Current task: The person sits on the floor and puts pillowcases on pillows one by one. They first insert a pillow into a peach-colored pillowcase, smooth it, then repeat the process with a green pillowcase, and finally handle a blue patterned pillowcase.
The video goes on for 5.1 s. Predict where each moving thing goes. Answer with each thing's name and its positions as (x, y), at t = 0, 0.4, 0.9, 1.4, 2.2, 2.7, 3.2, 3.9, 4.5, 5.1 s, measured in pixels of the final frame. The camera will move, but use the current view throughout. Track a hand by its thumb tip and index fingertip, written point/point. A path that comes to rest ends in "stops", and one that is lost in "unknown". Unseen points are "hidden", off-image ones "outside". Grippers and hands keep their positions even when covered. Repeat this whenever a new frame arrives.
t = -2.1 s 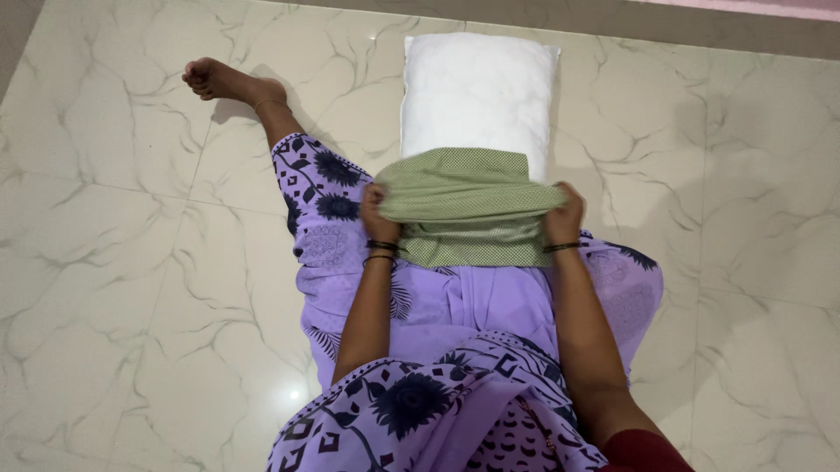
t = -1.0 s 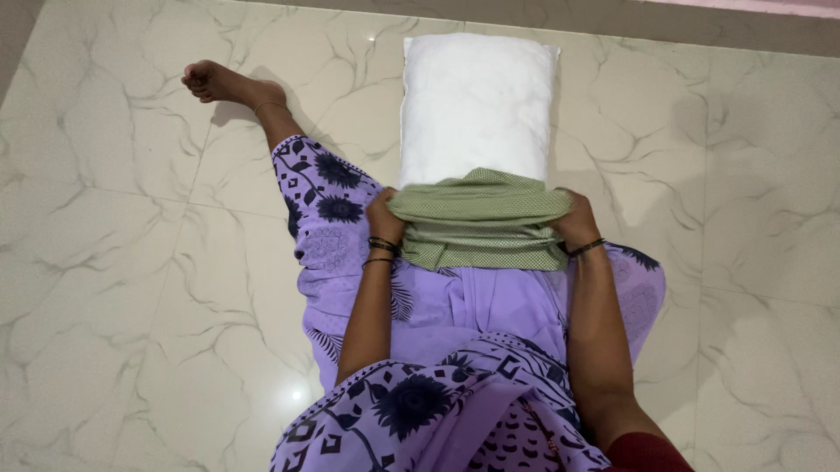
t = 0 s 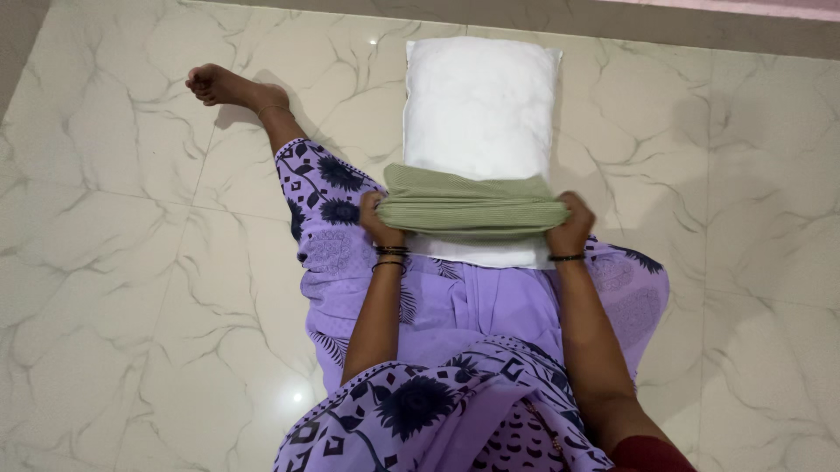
white pillow: (480, 128) (480, 128) (480, 128) (465, 208) (472, 252) (472, 252) (472, 252) (471, 227) (473, 225) (468, 219)
green checked pillowcase: (472, 206) (487, 200) (479, 206) (483, 272) (464, 150) (447, 88) (453, 90) (466, 84) (478, 79) (473, 82)
left hand: (389, 198)/(386, 199) (411, 196)/(401, 189) (416, 209)/(404, 200) (397, 260)/(394, 238) (376, 125)/(360, 89) (388, 114)/(396, 107) (387, 119)/(393, 103) (400, 115)/(394, 107) (402, 109)/(403, 102) (400, 103)/(390, 117)
right hand: (552, 205)/(553, 207) (565, 208)/(573, 203) (546, 214)/(545, 200) (568, 282)/(563, 252) (575, 146)/(563, 146) (526, 106)/(520, 99) (518, 108)/(517, 104) (516, 110)/(515, 103) (517, 93)/(524, 84) (523, 94)/(523, 85)

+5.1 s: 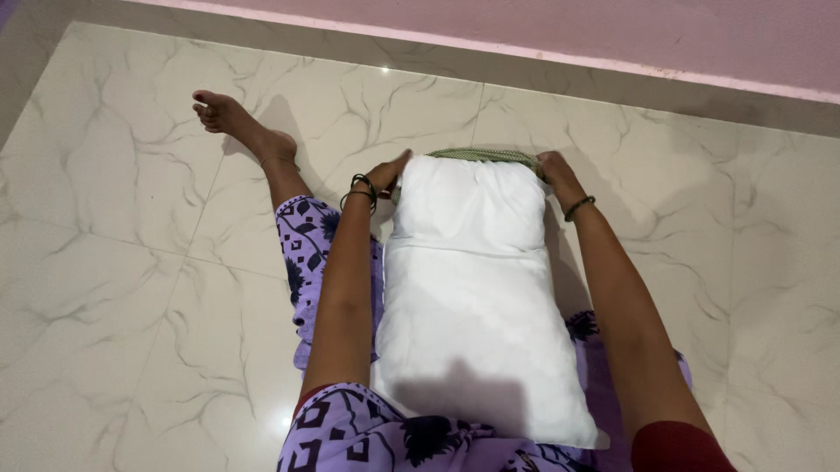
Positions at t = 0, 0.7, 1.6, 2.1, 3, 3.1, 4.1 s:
white pillow: (474, 291) (473, 305) (473, 311) (473, 315) (470, 319) (472, 316) (476, 339)
green checked pillowcase: (486, 155) (468, 178) (471, 179) (471, 183) (463, 186) (466, 185) (467, 210)
left hand: (411, 170)/(400, 182) (410, 189)/(408, 175) (399, 201)/(406, 191) (431, 213)/(422, 189) (402, 220)/(404, 195) (413, 217)/(410, 196) (417, 227)/(414, 223)
right hand: (536, 171)/(536, 160) (528, 191)/(526, 177) (533, 189)/(529, 179) (516, 212)/(518, 194) (536, 231)/(532, 202) (533, 229)/(532, 200) (524, 230)/(521, 223)

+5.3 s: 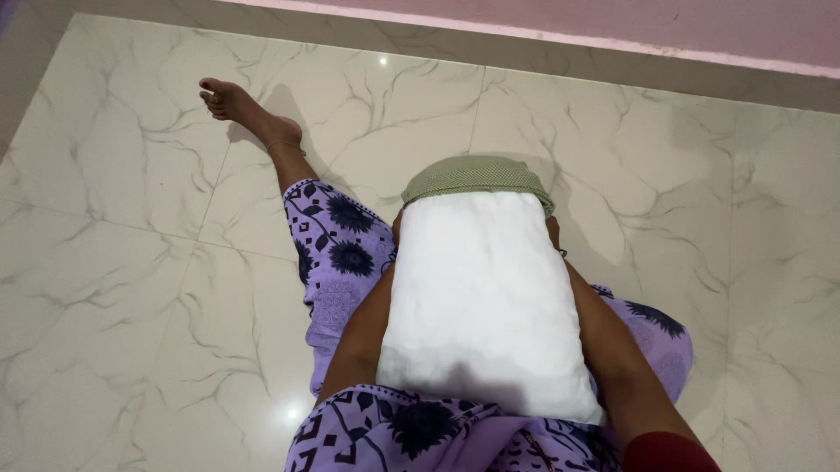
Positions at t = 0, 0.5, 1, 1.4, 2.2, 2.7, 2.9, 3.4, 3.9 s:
white pillow: (483, 295) (482, 293) (478, 303) (475, 317) (476, 304) (486, 276) (480, 279) (486, 283) (476, 292)
green checked pillowcase: (475, 176) (477, 175) (475, 181) (483, 192) (469, 191) (474, 167) (478, 164) (473, 170) (472, 174)
left hand: (413, 219)/(417, 196) (410, 212)/(413, 196) (430, 207)/(421, 198) (450, 205)/(453, 195) (410, 240)/(412, 223) (434, 214)/(427, 198) (424, 211)/(422, 201) (437, 221)/(424, 210) (449, 217)/(425, 191)
right hand: (529, 219)/(540, 202) (546, 206)/(544, 184) (515, 208)/(522, 188) (511, 234)/(501, 220) (547, 235)/(542, 219) (539, 213)/(543, 205) (551, 213)/(555, 201) (549, 209)/(557, 202) (491, 206)/(496, 197)

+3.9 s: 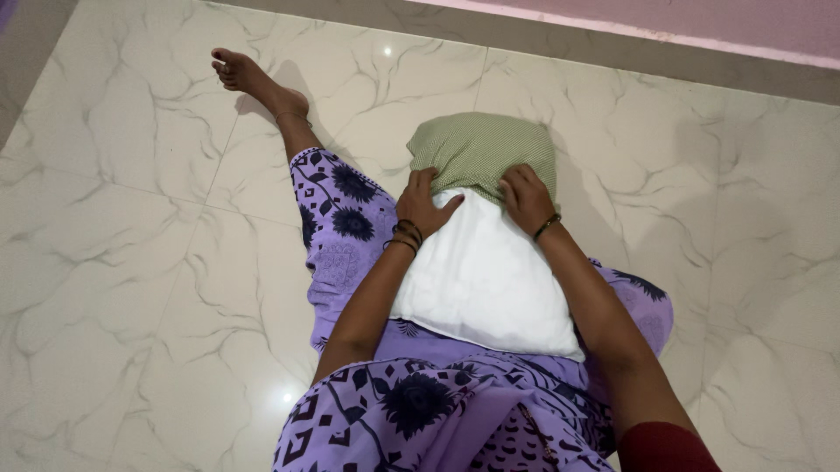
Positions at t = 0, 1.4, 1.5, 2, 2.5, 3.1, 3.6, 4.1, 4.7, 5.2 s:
white pillow: (480, 273) (483, 279) (481, 272) (493, 234) (481, 264) (470, 231) (516, 209) (513, 178) (504, 206) (477, 230)
green checked pillowcase: (482, 153) (472, 168) (471, 163) (481, 127) (470, 157) (457, 133) (444, 126) (405, 124) (401, 136) (404, 132)
left hand: (457, 197)/(434, 169) (415, 237)/(420, 214) (414, 219)/(422, 204) (434, 194)/(436, 177) (425, 234)/(417, 211) (424, 202)/(419, 190) (431, 206)/(427, 193) (435, 184)/(440, 166) (512, 133)/(510, 129) (532, 155)/(521, 149)
right hand: (500, 187)/(505, 178) (545, 240)/(542, 214) (536, 231)/(535, 208) (540, 205)/(548, 186) (531, 233)/(534, 211) (503, 227)/(510, 196) (470, 239)/(458, 210) (480, 219)/(476, 190) (521, 196)/(533, 184) (498, 205)/(502, 191)

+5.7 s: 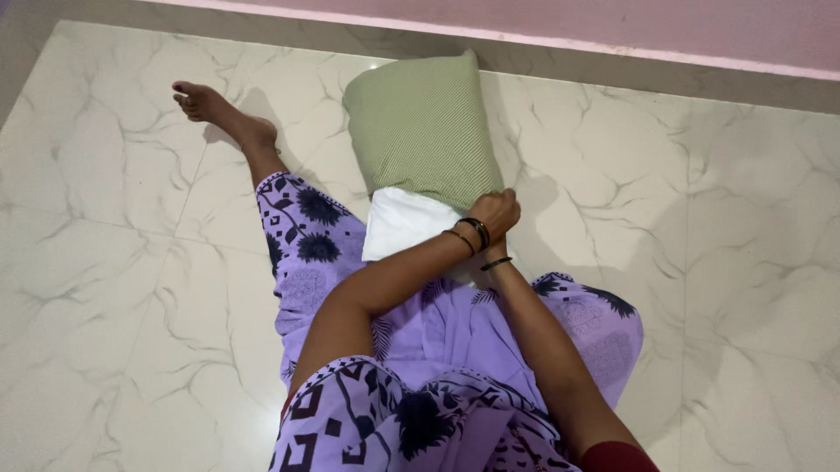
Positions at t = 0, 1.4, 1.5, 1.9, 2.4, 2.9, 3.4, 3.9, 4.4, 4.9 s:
white pillow: (409, 223) (483, 197) (488, 196) (460, 211) (455, 186) (438, 199) (455, 232) (458, 232) (455, 236) (468, 237)
green checked pillowcase: (420, 130) (415, 129) (414, 134) (400, 135) (403, 124) (399, 132) (415, 152) (417, 157) stops
left hand: (503, 212)/(502, 207) (427, 232)/(424, 226) (428, 236)/(424, 233) (410, 222)/(390, 205) (407, 189)/(385, 184) (396, 201)/(369, 193) (392, 245)/(381, 232) (384, 247)/(379, 247) (370, 249)/(368, 234) (411, 271)/(413, 263)
right hand: (478, 209)/(478, 199) (459, 206)/(448, 203) (457, 207)/(444, 206) (423, 251)/(420, 231) (435, 225)/(433, 210) (500, 227)/(493, 220) (505, 214)/(521, 181) (521, 201)/(524, 193) (534, 215)/(540, 204) (525, 233)/(516, 227)

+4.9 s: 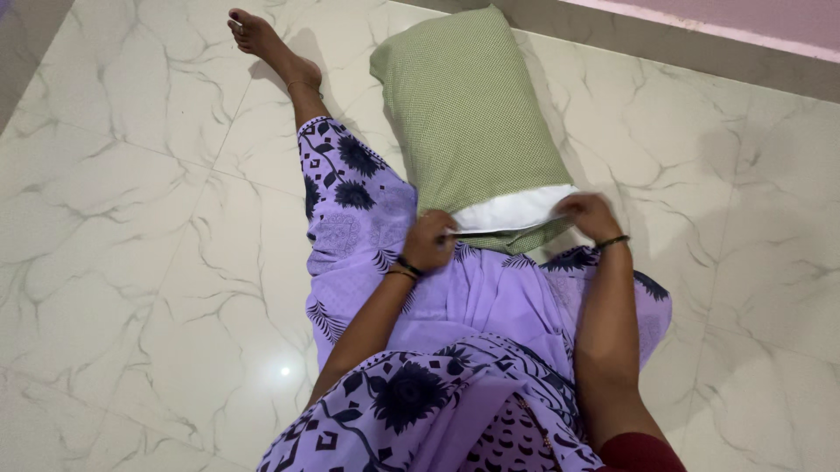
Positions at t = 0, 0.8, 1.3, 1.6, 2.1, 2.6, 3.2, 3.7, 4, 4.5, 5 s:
white pillow: (509, 210) (506, 218) (532, 209) (529, 218) (580, 180) (578, 190) (604, 178) (604, 174) stops
green checked pillowcase: (467, 123) (471, 130) (480, 138) (483, 137) (491, 146) (493, 144) (501, 169) (510, 179) stops
left hand: (450, 237)/(454, 229) (450, 257)/(455, 243) (445, 236)/(442, 221) (531, 262)/(528, 238) (470, 222)/(477, 212) (400, 178)/(404, 180) (417, 173)/(404, 170) (405, 207)/(411, 235) (408, 166)/(410, 156) (448, 153)/(441, 124) (441, 155)/(428, 126)
right hand: (567, 213)/(558, 206) (577, 216)/(574, 210) (593, 186)/(599, 185) (609, 181)/(614, 176) (566, 175)/(594, 149) (471, 200)/(477, 159) (508, 237)/(505, 201) (433, 152)/(446, 120) (446, 143)/(453, 118) (458, 133)/(454, 113) (463, 159)/(459, 139)

